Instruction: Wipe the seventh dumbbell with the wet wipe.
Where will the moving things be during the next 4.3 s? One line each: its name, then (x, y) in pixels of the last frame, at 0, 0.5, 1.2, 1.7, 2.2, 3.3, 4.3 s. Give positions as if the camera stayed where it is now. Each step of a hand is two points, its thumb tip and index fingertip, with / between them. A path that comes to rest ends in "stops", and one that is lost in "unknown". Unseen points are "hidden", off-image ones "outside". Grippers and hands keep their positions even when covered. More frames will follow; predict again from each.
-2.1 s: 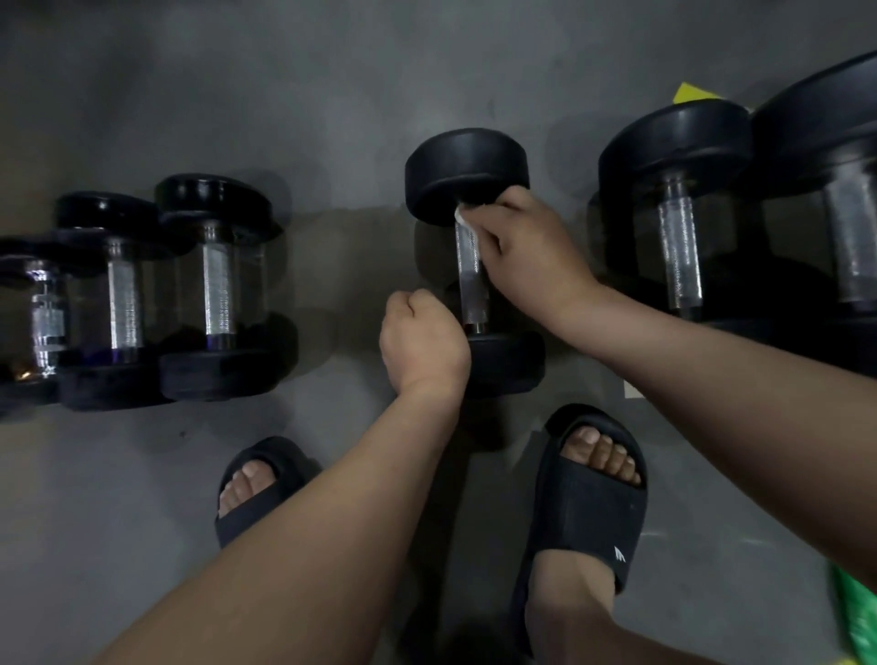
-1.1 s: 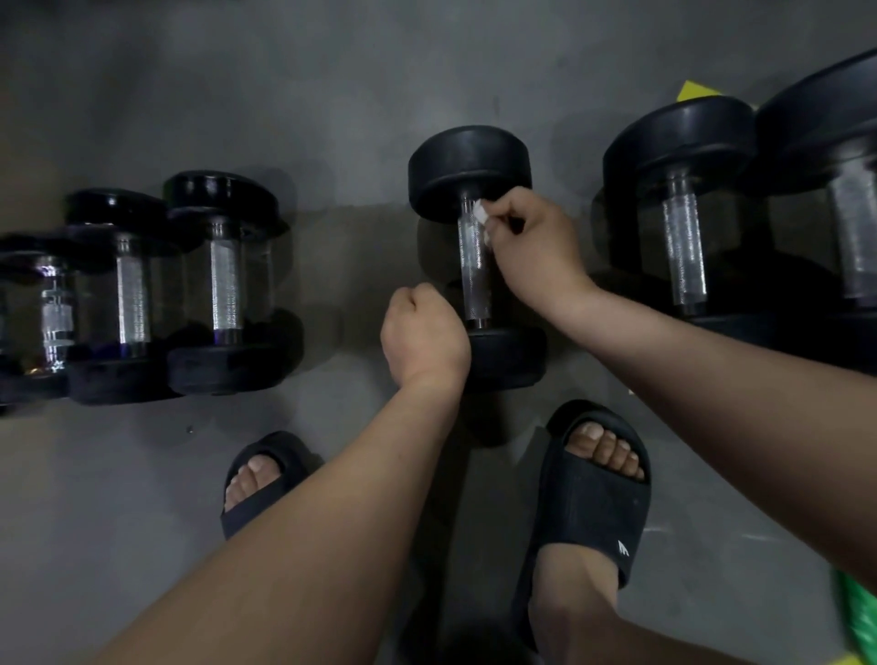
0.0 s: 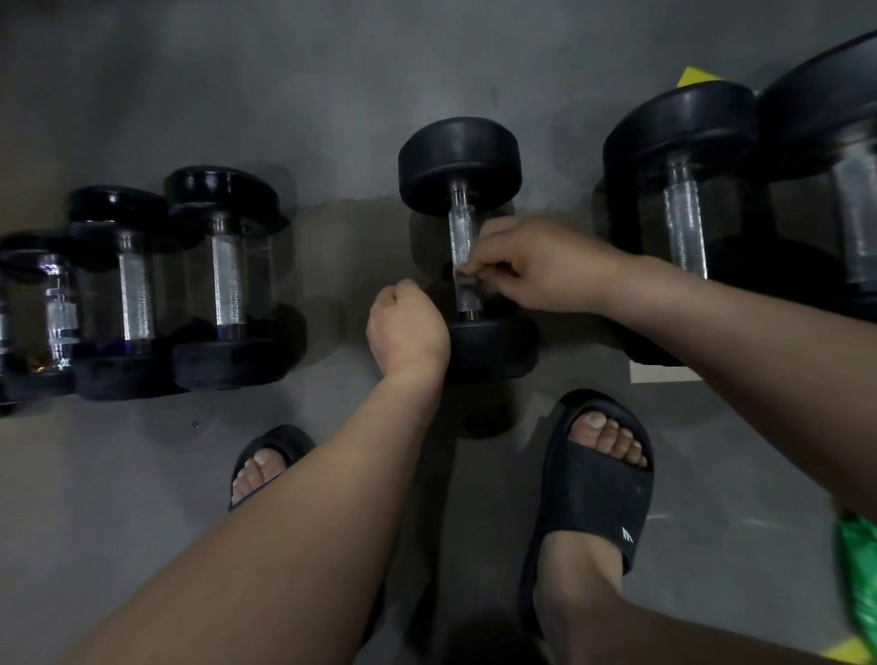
black dumbbell with chrome handle: (465, 254) (458, 253) (451, 255) (447, 254) (449, 256) (398, 262) (384, 265)
small white wet wipe: (463, 274) (468, 272) (454, 303) (448, 259) (444, 237) (420, 237) (375, 246)
left hand: (397, 291)/(420, 298) (397, 294)/(415, 301) (390, 295)/(404, 299) (393, 297)/(407, 302) (387, 298)/(408, 302) (337, 309)/(361, 309) (326, 306)/(353, 313)
right hand: (476, 274)/(463, 276) (470, 275)/(462, 274) (491, 301)/(452, 311) (460, 265)/(444, 259) (448, 238)/(456, 250) (423, 226)/(433, 240) (385, 245)/(375, 234)

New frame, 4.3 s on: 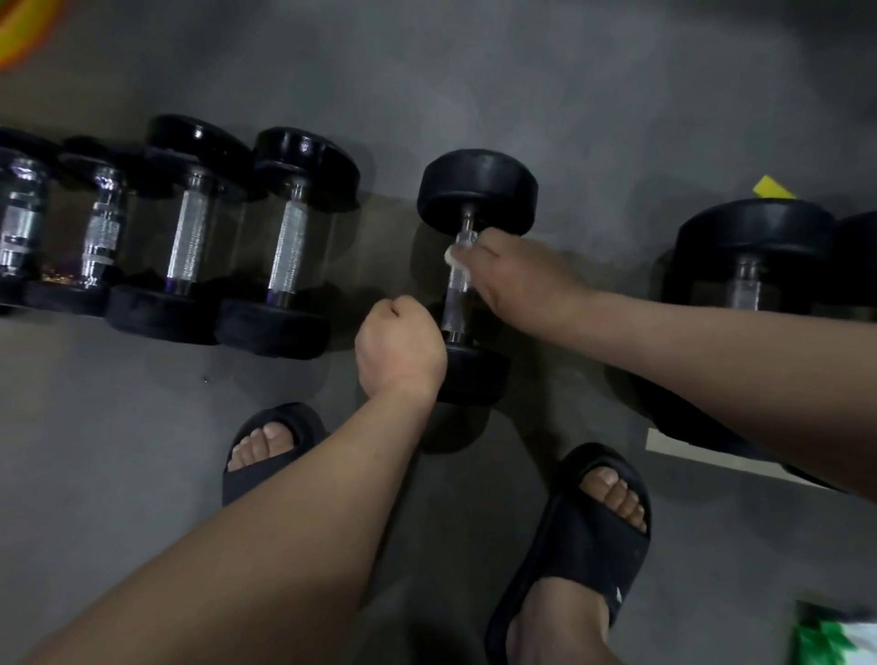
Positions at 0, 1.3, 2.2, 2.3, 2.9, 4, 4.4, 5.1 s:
black dumbbell with chrome handle: (460, 280) (461, 280) (462, 281) (461, 282) (461, 279) (458, 278) (447, 274) (432, 271)
small white wet wipe: (454, 258) (470, 263) (471, 231) (468, 238) (459, 277) (448, 326) (438, 327) (432, 306)
left hand: (393, 303)/(416, 317) (393, 298)/(415, 316) (395, 301)/(419, 319) (394, 299)/(419, 318) (391, 301)/(410, 311) (388, 301)/(411, 309) (367, 305)/(389, 310) (353, 292)/(374, 300)
right hand: (467, 261)/(455, 246) (476, 258)/(479, 261) (489, 245)/(475, 222) (482, 249)/(471, 231) (460, 281)/(462, 278) (475, 330)/(458, 336) (443, 329)/(441, 337) (447, 312)/(442, 316)

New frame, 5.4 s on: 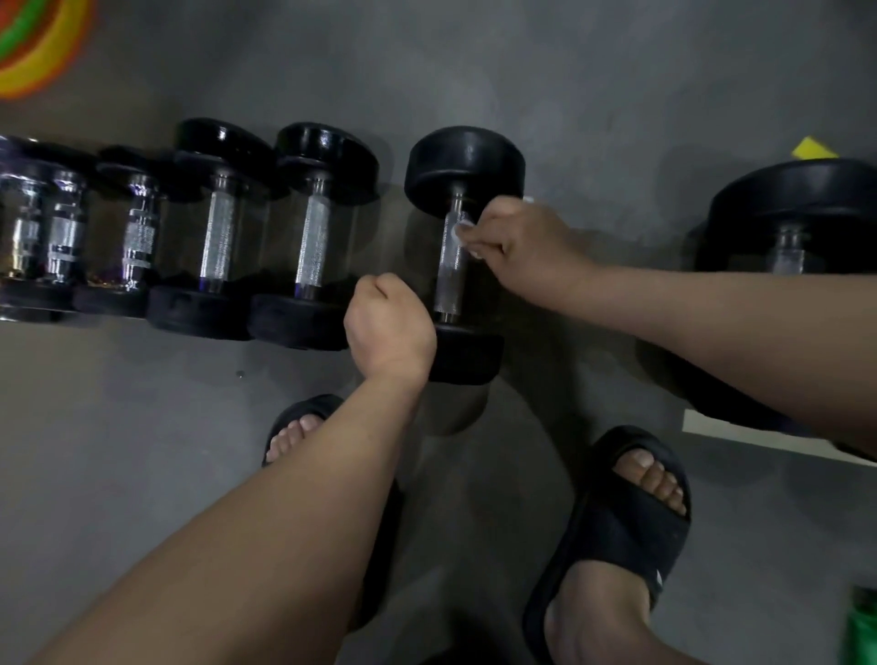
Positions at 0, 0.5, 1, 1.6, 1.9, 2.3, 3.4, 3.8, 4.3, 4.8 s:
black dumbbell with chrome handle: (452, 258) (450, 257) (448, 259) (446, 258) (442, 253) (421, 255) stops
small white wet wipe: (463, 234) (443, 270) (455, 211) (442, 252) (440, 297) (423, 265) (429, 241) (426, 244) (425, 226) (417, 242)
left hand: (374, 280)/(397, 289) (370, 279)/(395, 289) (370, 278)/(394, 287) (378, 262)/(399, 280) (384, 262)/(400, 275) (362, 260)/(371, 286) (363, 257)/(381, 277) stops
right hand: (462, 236)/(469, 244) (455, 280)/(447, 278) (462, 229)/(451, 204) (453, 272)/(447, 279) (471, 300)/(451, 307) (437, 282)/(427, 275) (434, 257)/(425, 254) (422, 246)/(431, 266) (422, 232)/(422, 239) (430, 250)/(419, 240)

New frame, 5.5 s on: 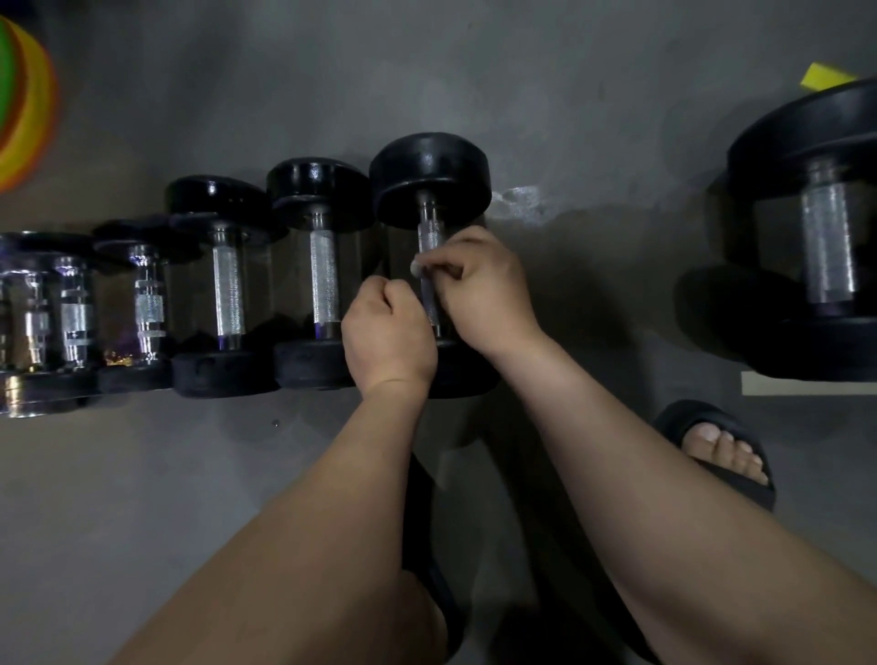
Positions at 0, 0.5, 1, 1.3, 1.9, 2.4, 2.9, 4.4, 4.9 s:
small white wet wipe: (418, 266) (430, 304) (448, 315) (447, 292) (445, 261) (443, 228) (437, 260) (425, 271) (429, 277)
left hand: (384, 285)/(404, 301) (382, 286)/(406, 300) (387, 285)/(409, 302) (388, 284)/(408, 303) (382, 289)/(404, 304) (387, 288)/(406, 306) (387, 283)/(403, 299) (411, 268)/(405, 264) (431, 262)/(418, 264)
right hand: (431, 265)/(417, 264) (437, 304)/(434, 296) (450, 317)/(456, 310) (444, 297)/(453, 289) (441, 262)/(449, 259) (439, 230)/(444, 227) (434, 262)/(442, 262) (446, 273)/(451, 268) (440, 275)/(439, 272)

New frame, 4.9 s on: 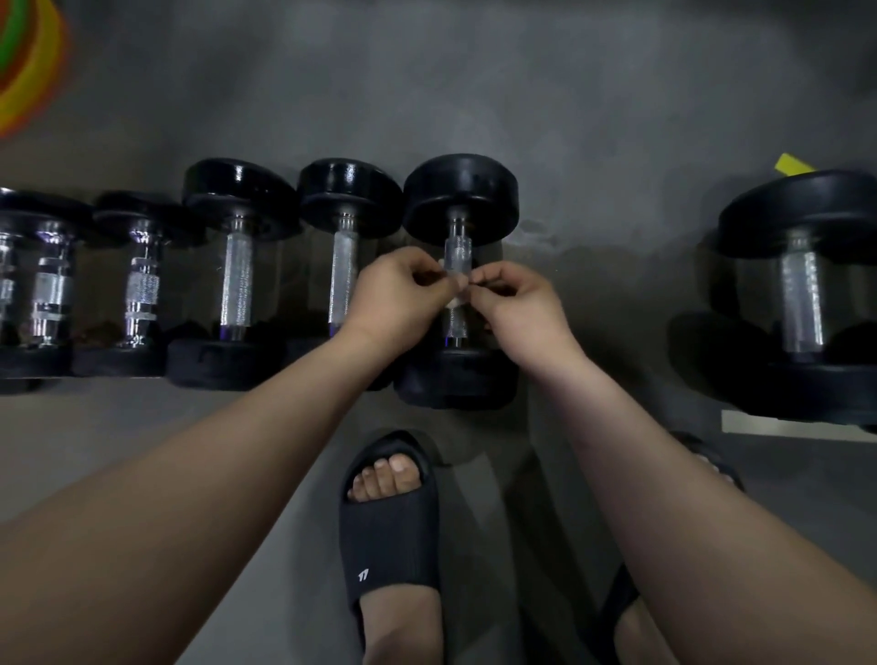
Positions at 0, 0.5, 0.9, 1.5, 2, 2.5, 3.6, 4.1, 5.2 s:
small white wet wipe: (456, 289) (457, 242) (464, 238) (450, 228) (443, 232) (459, 229) (451, 280) (459, 278) (472, 254)
left hand: (462, 275)/(446, 276) (470, 245)/(457, 252) (471, 221)/(450, 233) (465, 224)/(449, 241) (449, 227)/(449, 241) (474, 229)/(457, 243) (460, 281)/(438, 287) (475, 281)/(450, 291) (488, 262)/(462, 277)
right hand: (466, 289)/(466, 286) (497, 309)/(488, 326) (497, 307)/(488, 325) (500, 307)/(487, 325) (500, 306)/(486, 326) (500, 307)/(486, 327) (501, 305)/(487, 325) (503, 305)/(490, 324) (516, 324)/(497, 342)

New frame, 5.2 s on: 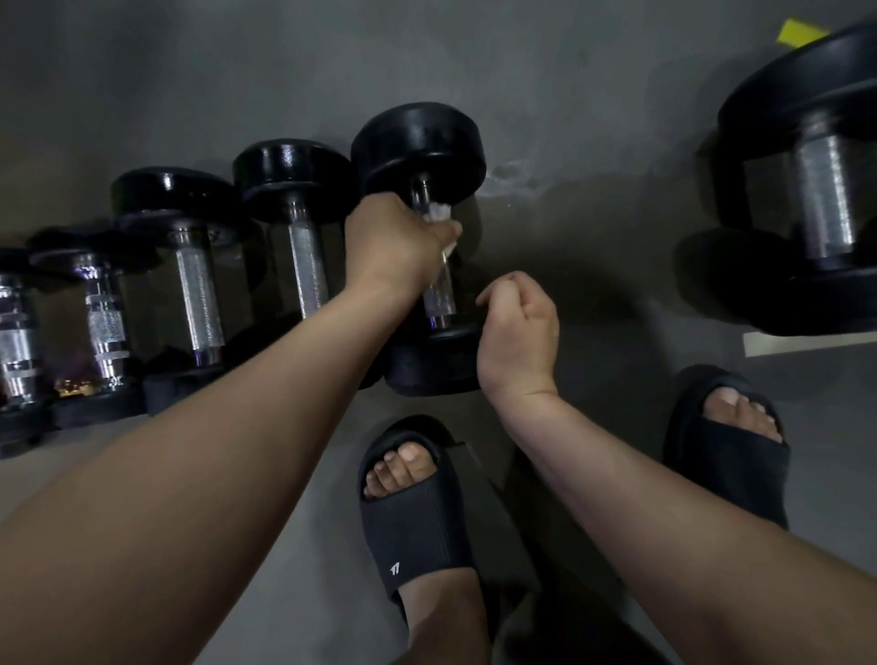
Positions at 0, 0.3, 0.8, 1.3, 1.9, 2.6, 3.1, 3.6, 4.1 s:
small white wet wipe: (440, 219) (430, 255) (430, 286) (425, 299) (424, 293) (425, 284) (419, 268) (442, 300) (416, 248)
left hand: (460, 225)/(433, 248) (452, 263)/(420, 279) (445, 293)/(416, 306) (436, 306)/(427, 310) (423, 296)/(434, 290) (430, 270)/(430, 264) (423, 257)/(409, 258) (442, 295)/(434, 294) (429, 250)/(414, 249)

